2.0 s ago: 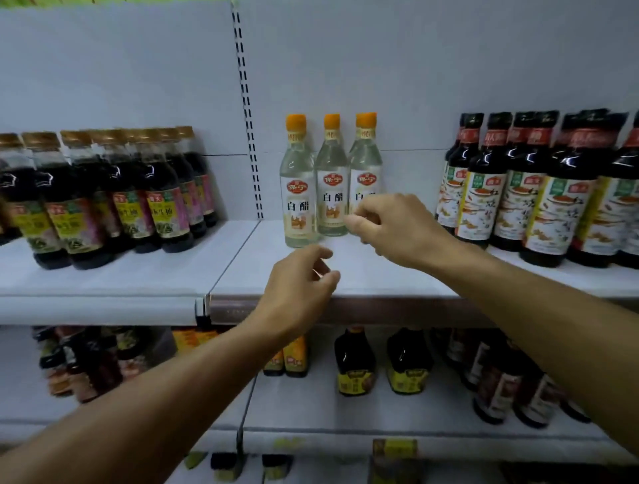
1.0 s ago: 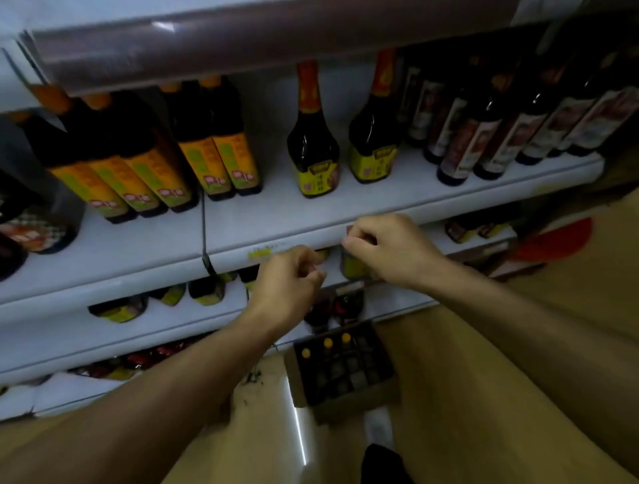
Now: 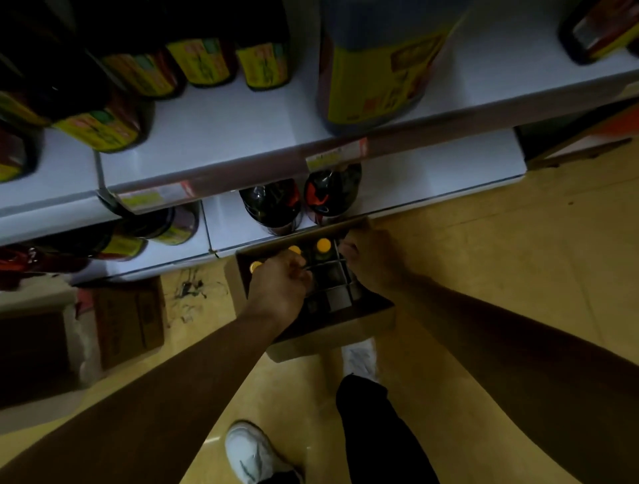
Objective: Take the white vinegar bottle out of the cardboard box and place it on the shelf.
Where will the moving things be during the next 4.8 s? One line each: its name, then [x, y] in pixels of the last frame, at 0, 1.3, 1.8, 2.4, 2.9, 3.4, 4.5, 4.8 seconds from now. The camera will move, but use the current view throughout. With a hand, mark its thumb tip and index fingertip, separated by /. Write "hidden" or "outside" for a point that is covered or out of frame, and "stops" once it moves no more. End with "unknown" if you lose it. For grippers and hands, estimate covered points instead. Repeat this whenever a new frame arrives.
left hand: [306, 270]/[307, 264] [326, 280]/[326, 251] [335, 300]/[335, 230] unknown
right hand: [343, 240]/[354, 257] [324, 248]/[332, 224] [331, 218]/[363, 207] unknown

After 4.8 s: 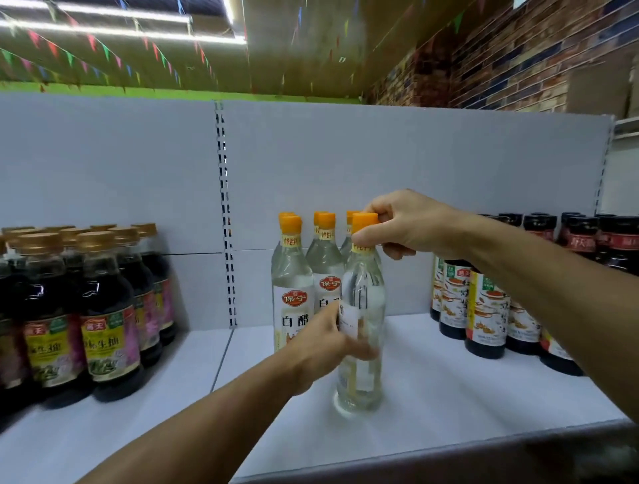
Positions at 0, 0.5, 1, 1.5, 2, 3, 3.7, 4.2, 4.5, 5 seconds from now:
white vinegar bottle with orange cap: [361, 317] [348, 300] [343, 296] [339, 293] [332, 296] [330, 314] stops
left hand: [378, 356]/[371, 320] [359, 333]/[337, 325] [347, 354]/[354, 324] [333, 355]/[350, 315] [349, 357]/[351, 331] outside/[383, 459] outside outside outside outside
right hand: [352, 239]/[360, 236] [322, 225]/[349, 225] [314, 227]/[341, 232] [309, 227]/[338, 231] [338, 257]/[366, 257] [391, 434]/[421, 443] outside outside outside outside

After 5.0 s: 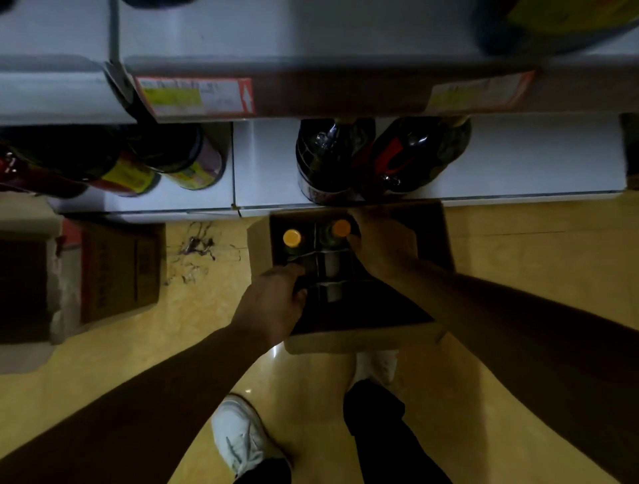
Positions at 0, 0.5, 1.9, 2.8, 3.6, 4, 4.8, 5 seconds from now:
left hand: [301, 289]/[305, 267] [317, 276]/[321, 256] unknown

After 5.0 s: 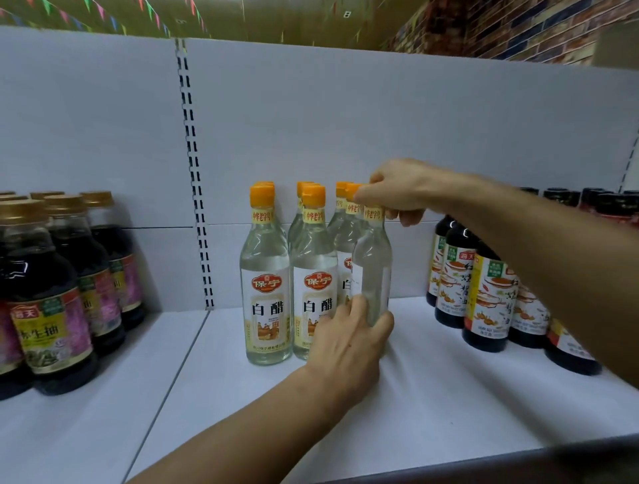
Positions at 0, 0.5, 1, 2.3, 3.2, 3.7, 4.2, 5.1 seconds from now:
white vinegar bottle with orange cap: [370, 271] [359, 271] [358, 270] [362, 273] stops
left hand: [365, 345]/[384, 301] [366, 339]/[376, 299] [361, 348]/[376, 303] outside outside outside outside outside
right hand: [356, 196]/[373, 207] [339, 203]/[367, 212] [341, 199]/[373, 209] [330, 449]/[385, 468] outside outside outside outside

